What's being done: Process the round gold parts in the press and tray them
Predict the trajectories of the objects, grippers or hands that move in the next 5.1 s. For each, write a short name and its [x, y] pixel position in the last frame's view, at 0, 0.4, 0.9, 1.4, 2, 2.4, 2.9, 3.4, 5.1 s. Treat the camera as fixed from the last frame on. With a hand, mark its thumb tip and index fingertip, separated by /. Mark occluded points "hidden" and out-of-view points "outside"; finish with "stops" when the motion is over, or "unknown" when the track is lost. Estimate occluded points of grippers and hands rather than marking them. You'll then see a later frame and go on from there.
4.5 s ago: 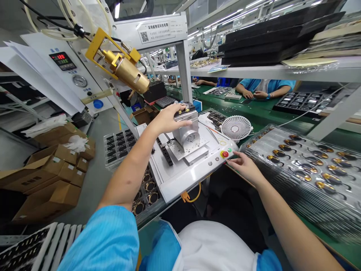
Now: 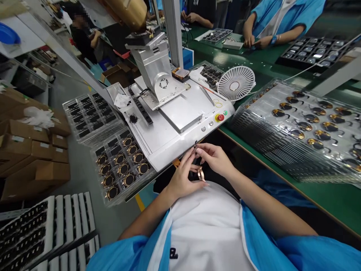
gold watch case: [201, 175] [201, 176] [200, 175] [190, 166] [191, 169] [190, 169] [189, 165] [185, 163] hidden
black round display with flex cable: [196, 148] [203, 152] [203, 152] [196, 166] [196, 169] [196, 169] [193, 164] [187, 163] hidden
left hand: [208, 188]/[196, 153] [209, 192]/[201, 160] [205, 188]/[200, 157] [193, 177]/[188, 158] [197, 182]/[189, 160] [195, 180]/[187, 160] [195, 174]/[186, 159] [191, 171]/[184, 156] [201, 166]/[200, 158]
right hand: [196, 150]/[194, 150] [200, 153]/[199, 152] [201, 154]/[201, 153] [191, 169]/[200, 165] [193, 170]/[199, 162] [189, 169]/[198, 161] [186, 166]/[196, 167] [200, 111]/[206, 115] unknown

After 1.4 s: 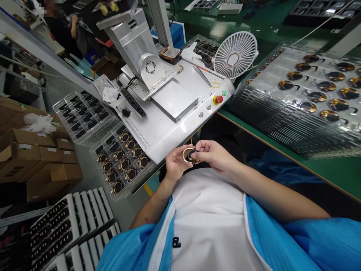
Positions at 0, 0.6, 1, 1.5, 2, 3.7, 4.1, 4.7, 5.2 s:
gold watch case: [113, 3] [113, 3] [113, 3] [113, 3] [113, 3] [113, 3] [113, 3] [113, 3] [142, 22]
gold watch case: [124, 137] [124, 137] [124, 137] [124, 137] [124, 137] [124, 137] [124, 137] [123, 137] [103, 144]
black round display with flex cable: [192, 155] [191, 158] [190, 158] [188, 154] [184, 153] hidden hidden hidden hidden
left hand: [192, 166]/[186, 147] [197, 171]/[187, 150] [194, 169]/[185, 150] [194, 163]/[184, 149] [189, 161]/[181, 145] [200, 154]/[199, 146] [139, 142]/[137, 133] [124, 139]/[127, 139] [106, 156]/[109, 154]
right hand: [189, 159]/[198, 153] [191, 159]/[197, 151] [187, 159]/[196, 150] [183, 157]/[195, 156] [195, 95]/[201, 99] unknown

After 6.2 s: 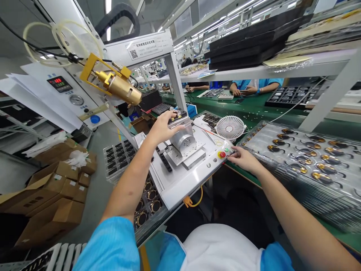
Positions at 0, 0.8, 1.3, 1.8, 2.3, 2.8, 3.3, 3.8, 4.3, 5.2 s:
gold watch case: [196, 141] [212, 193] [207, 198] [206, 202] [210, 207] [205, 206] [199, 208] [214, 212] [210, 212] [200, 199]
gold watch case: [176, 117] [168, 112] [168, 112] [168, 112] hidden hidden hidden hidden hidden hidden
black round display with flex cable: [274, 148] [274, 148] [274, 148] [274, 144] [214, 191] [209, 190] [202, 190] [206, 181] [206, 186] [203, 199]
left hand: [183, 127]/[177, 117] [207, 201]/[205, 190] [210, 202]/[205, 189] [211, 210]/[206, 194] [213, 217]/[213, 190] [205, 210]/[208, 192] [199, 213]/[200, 191] [221, 224]/[208, 187] [219, 231]/[209, 195] [202, 210]/[197, 191]
right hand: [226, 157]/[228, 147] [213, 200]/[212, 178] [233, 172]/[233, 165] [264, 146]/[273, 145] [213, 189]/[209, 185] [210, 185]/[213, 188] [204, 150]/[209, 147] [204, 186]/[203, 187] [203, 188]/[206, 187] [201, 202]/[208, 198]

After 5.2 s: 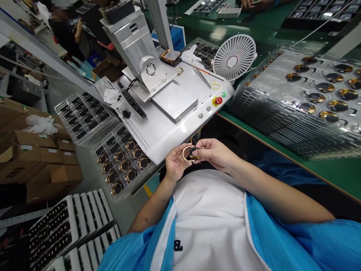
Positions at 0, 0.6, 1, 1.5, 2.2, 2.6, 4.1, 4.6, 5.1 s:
gold watch case: [189, 154] [191, 156] [192, 156] [193, 156] [182, 151] [183, 150] hidden hidden hidden
gold watch case: [102, 158] [102, 158] [102, 158] [102, 158] [102, 158] [102, 158] [102, 158] [103, 162] [118, 148]
black round display with flex cable: [193, 154] [196, 156] [198, 155] [196, 154] [181, 151] [179, 151] hidden hidden hidden
left hand: [191, 164]/[185, 146] [194, 168]/[185, 148] [195, 167]/[186, 148] [196, 165]/[187, 149] [188, 158]/[176, 142] [192, 156]/[175, 138] [151, 148]/[148, 141] [109, 160]/[107, 157] [117, 157]/[118, 157]
right hand: [191, 157]/[198, 152] [191, 158]/[197, 148] [190, 158]/[197, 148] [187, 158]/[199, 157] [194, 94]/[202, 97] [179, 147]/[192, 146] unknown

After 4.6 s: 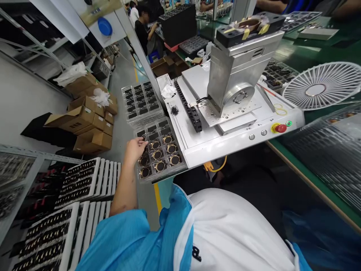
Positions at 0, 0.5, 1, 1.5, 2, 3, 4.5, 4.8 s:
gold watch case: [248, 24] [248, 24] [242, 28] [318, 49] hidden hidden [242, 167] [234, 170]
gold watch case: [140, 142] [168, 137] [158, 125] [244, 20] [244, 23] [242, 29] [227, 3] [227, 3]
left hand: [147, 142]/[145, 139] [166, 145]/[166, 145] [158, 137]/[158, 137] [247, 20]/[246, 30] [251, 53]/[244, 34] [248, 67]/[247, 28] [245, 168]/[240, 158] [234, 171]/[231, 162]

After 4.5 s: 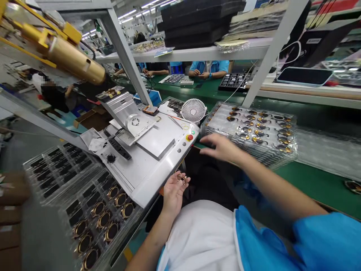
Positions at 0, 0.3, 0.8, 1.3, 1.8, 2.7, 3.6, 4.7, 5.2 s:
gold watch case: [182, 180] [178, 186] [181, 185] [186, 189] [176, 193] [185, 195] [174, 185] [179, 188] [177, 188]
black round display with flex cable: [231, 118] [230, 118] [224, 123] [186, 171] [174, 172] [178, 171] [180, 181] [179, 187] [177, 187]
left hand: [182, 180]/[179, 173] [177, 187]/[176, 181] [181, 186]/[180, 178] [187, 195]/[186, 173] [178, 201]/[174, 176] [192, 204]/[182, 183] [176, 193]/[171, 179] [182, 198]/[173, 181] [182, 197]/[171, 184]
right hand: [200, 151]/[199, 143] [224, 122]/[230, 119] [220, 124]/[218, 122] [189, 173]/[191, 176] [172, 138]/[175, 135] [176, 173]/[180, 173] [179, 184]/[184, 182] [178, 190]/[182, 180] [172, 193]/[182, 188]

